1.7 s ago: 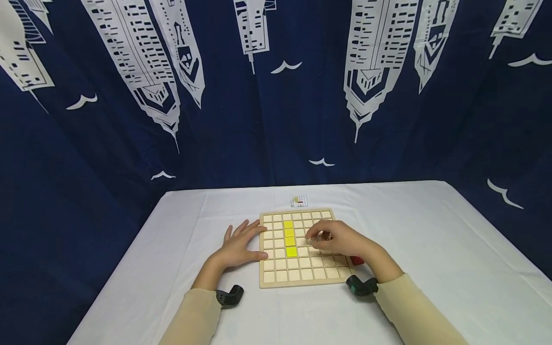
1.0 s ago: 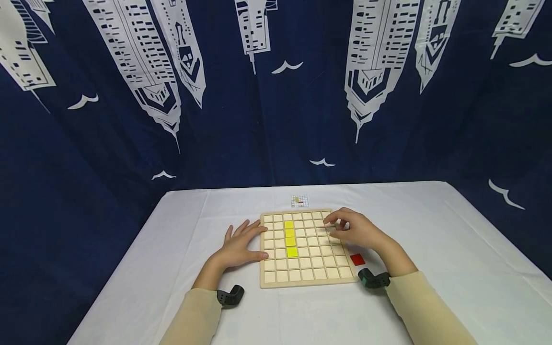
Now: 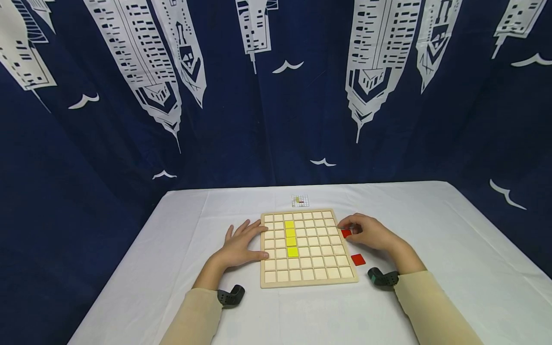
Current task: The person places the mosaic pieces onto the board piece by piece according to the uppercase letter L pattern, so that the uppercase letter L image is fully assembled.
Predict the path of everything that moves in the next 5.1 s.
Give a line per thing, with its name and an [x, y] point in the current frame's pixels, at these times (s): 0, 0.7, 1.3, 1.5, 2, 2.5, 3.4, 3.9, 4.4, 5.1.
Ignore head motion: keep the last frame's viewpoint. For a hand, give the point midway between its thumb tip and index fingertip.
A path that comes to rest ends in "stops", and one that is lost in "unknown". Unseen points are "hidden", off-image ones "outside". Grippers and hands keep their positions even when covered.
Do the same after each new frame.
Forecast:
red square mosaic tile: [346, 233] [346, 233] [343, 231] [339, 230] [325, 235] [314, 245] [307, 250] stops
right hand: [349, 233] [349, 233] [346, 231] [342, 230] [328, 236] [316, 246] [309, 254] [308, 254] [308, 253] [316, 251]

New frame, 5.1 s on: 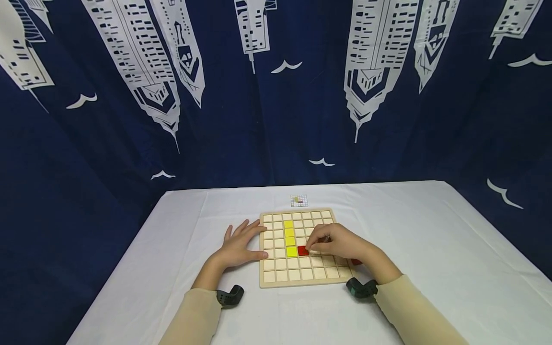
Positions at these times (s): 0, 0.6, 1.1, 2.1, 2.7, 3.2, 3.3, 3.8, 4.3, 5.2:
red square mosaic tile: [356, 262] [356, 262] [356, 262] [352, 250] [351, 243] [344, 238] [343, 238] [336, 239] [332, 241] [318, 247]
right hand: [315, 251] [345, 246] [360, 254] [359, 252] [357, 245] [350, 241] [348, 240] [343, 241] [337, 244] [323, 249]

